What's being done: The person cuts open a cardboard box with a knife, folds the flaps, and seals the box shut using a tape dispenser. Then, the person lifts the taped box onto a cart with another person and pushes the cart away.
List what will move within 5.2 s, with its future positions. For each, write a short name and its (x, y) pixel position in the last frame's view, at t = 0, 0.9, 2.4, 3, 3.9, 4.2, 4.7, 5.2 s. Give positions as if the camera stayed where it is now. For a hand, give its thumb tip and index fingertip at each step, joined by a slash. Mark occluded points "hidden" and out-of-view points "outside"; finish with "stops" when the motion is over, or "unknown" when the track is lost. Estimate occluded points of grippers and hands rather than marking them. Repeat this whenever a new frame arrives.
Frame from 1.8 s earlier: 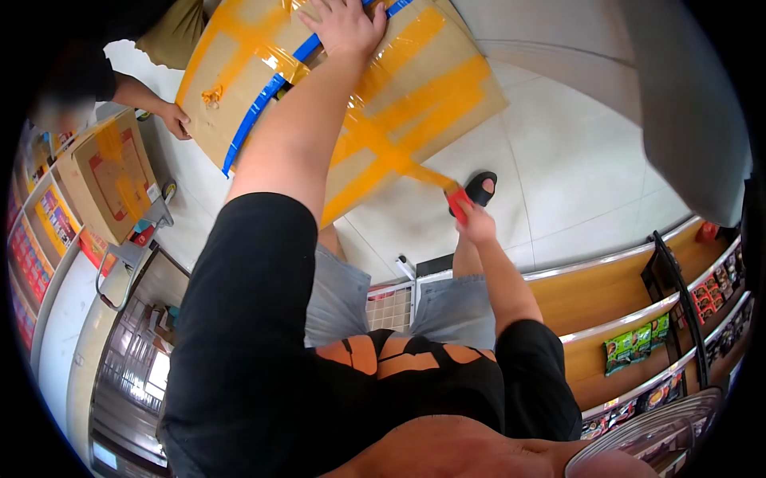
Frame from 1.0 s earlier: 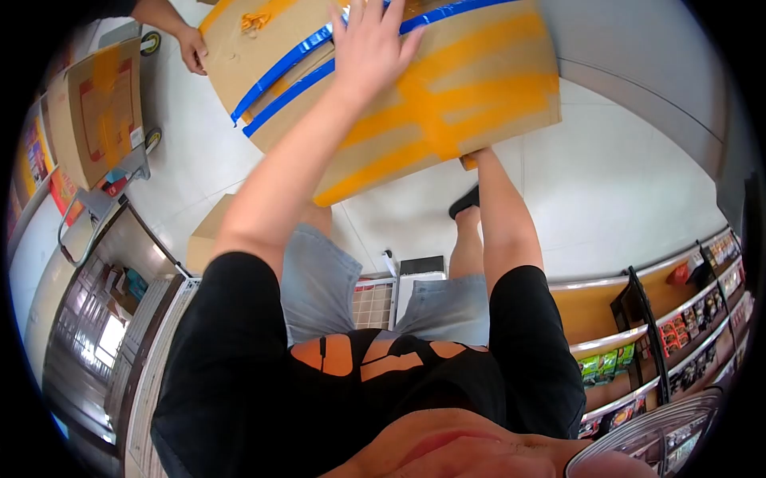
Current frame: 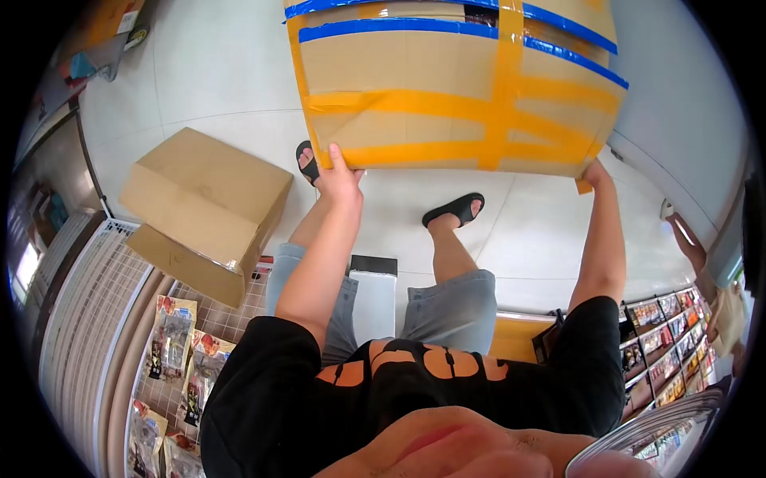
large cardboard box with yellow tape: (455, 66) (384, 73) (390, 65) stops
red tape dispenser: (584, 184) (408, 283) outside outside (555, 179) (548, 197) (541, 181) (531, 162)
left hand: (330, 146)/(330, 142) (272, 2)/outside outside outside (509, 144)/(529, 97) unknown
right hand: (566, 154)/(565, 148) (403, 281)/(432, 259) outside outside (556, 213)/(560, 175) (548, 217)/(551, 188) (515, 151)/(517, 136) (525, 167)/(535, 151)

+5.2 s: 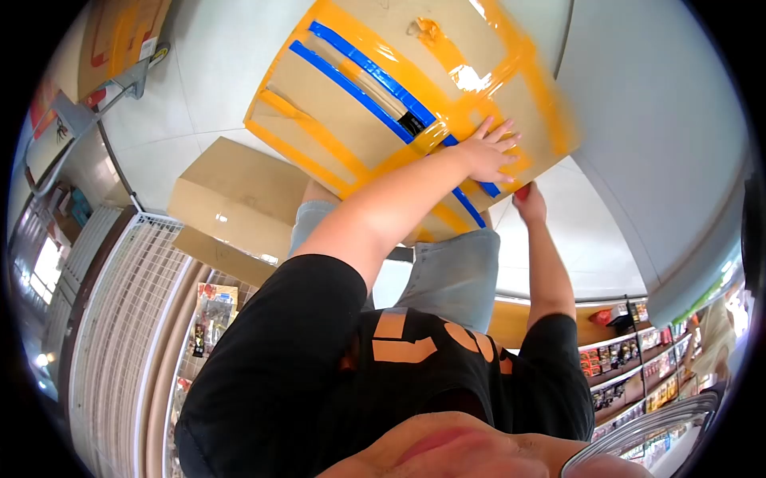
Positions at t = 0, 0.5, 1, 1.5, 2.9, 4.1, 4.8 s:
red tape dispenser: (522, 191) (403, 194) (330, 162) hidden (524, 232) (523, 232) (396, 150)
left hand: (507, 182)/(518, 154) (360, 130)/(390, 133) (302, 115)/(322, 126) unknown
right hand: (515, 195)/(526, 181) (417, 231)/(428, 182) (353, 199)/(329, 157) unknown

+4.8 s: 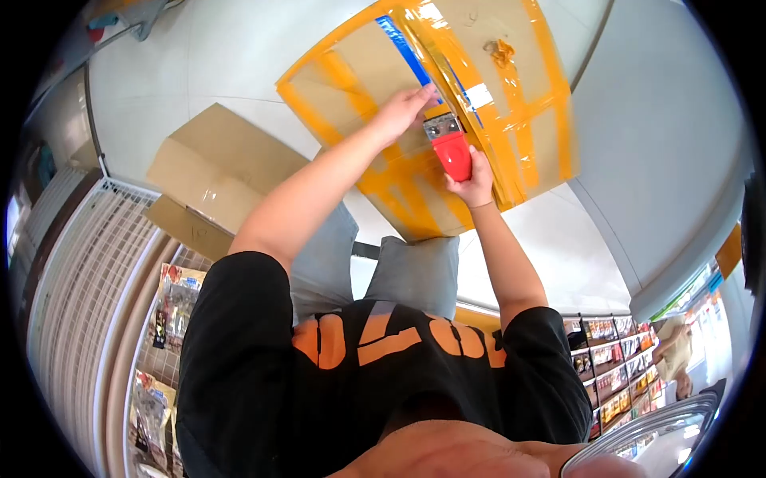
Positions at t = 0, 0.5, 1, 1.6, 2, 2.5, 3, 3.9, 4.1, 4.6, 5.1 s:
red tape dispenser: (449, 148) (427, 102) (415, 74) (399, 42) (468, 173) (504, 256) (496, 250) (472, 232) (456, 174) (479, 154) (505, 210)
left hand: (432, 91)/(436, 91) (403, 32)/(403, 36) unknown
right hand: (443, 171)/(470, 141) (429, 139)/(447, 94) unknown

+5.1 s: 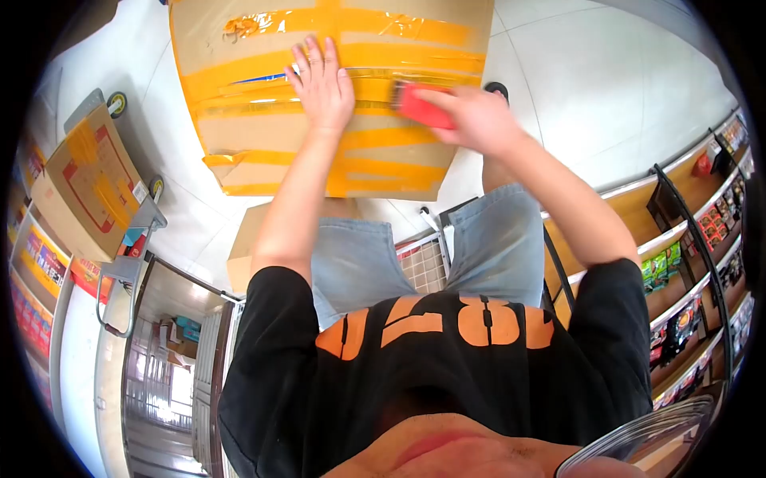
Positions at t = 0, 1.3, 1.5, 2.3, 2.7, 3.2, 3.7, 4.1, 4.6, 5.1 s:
red tape dispenser: (425, 104) (493, 99) (500, 99) (432, 170) (530, 117) (505, 105) (481, 94) (493, 125) (287, 258) (242, 189)
left hand: (352, 69)/(331, 40) (407, 129)/(405, 91) (449, 136)/(436, 95) (383, 143)/(397, 144) (234, 106)/(230, 105) (411, 89)/(369, 69) (425, 129)/(428, 93) (215, 119)/(191, 108) (246, 241)/(265, 232) (162, 162)/(168, 158)
right hand: (444, 129)/(423, 96) (468, 86)/(474, 73) (500, 114)/(511, 96) (457, 192)/(451, 155) (539, 131)/(532, 105) (472, 100)/(469, 84) (473, 104)/(474, 90) (492, 148)/(506, 122) (317, 274)/(281, 254) (257, 206)/(238, 181)

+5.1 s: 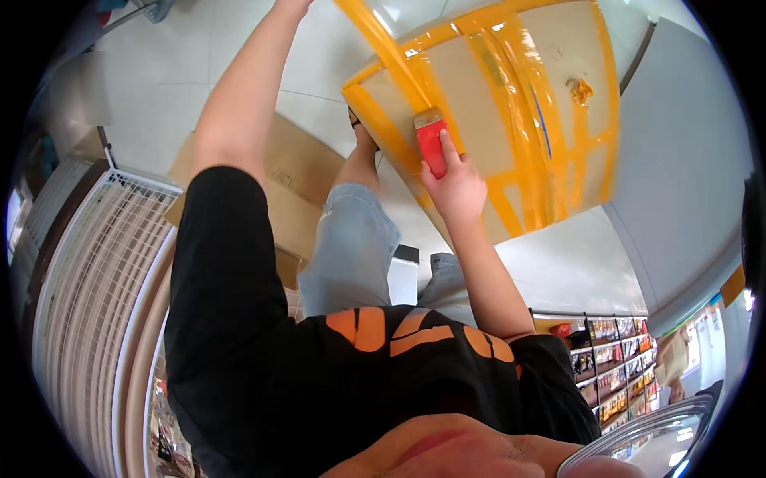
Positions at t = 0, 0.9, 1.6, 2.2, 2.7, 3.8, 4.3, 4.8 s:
red tape dispenser: (433, 142) (457, 182) (486, 220) (502, 259) (520, 311) (588, 111) (594, 109) (574, 238)
left hand: outside (470, 149)/(476, 121) (495, 222)/(514, 205) (493, 222)/(512, 202) (490, 237)/(484, 218) outside (607, 61)/(590, 42) (588, 151)/(601, 114)
right hand: (426, 170)/(445, 135) (455, 214)/(471, 184) (486, 234)/(493, 219) (485, 221)/(491, 214) (505, 334)/(534, 318) (599, 133)/(604, 107) (605, 138)/(608, 111) (574, 252)/(582, 233)

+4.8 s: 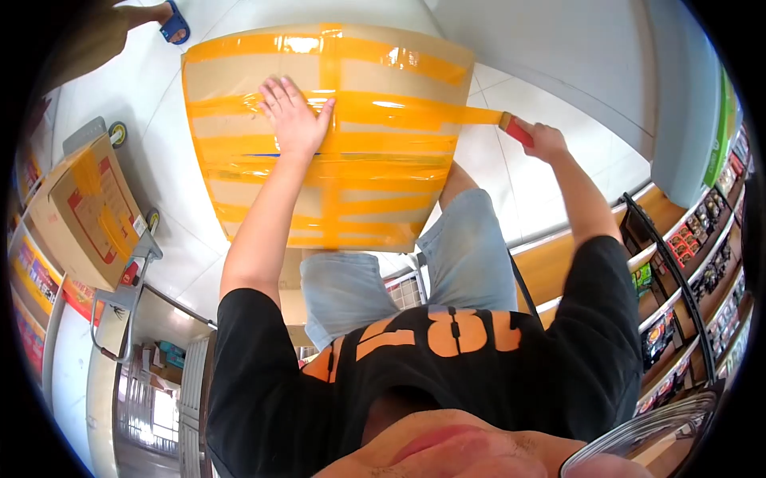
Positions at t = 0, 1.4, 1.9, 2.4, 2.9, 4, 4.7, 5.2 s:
large cardboard box with yellow tape: (326, 137) (326, 137) (326, 137) (331, 136) (349, 126) (367, 95) (256, 184) (121, 253)
left hand: (334, 100)/(288, 76) (382, 256)/(377, 248) (381, 314)/(386, 310) (391, 257)/(390, 253) (378, 251)/(383, 236) (378, 194)/(384, 181) (315, 342)/(320, 325) (181, 377)/(183, 364)

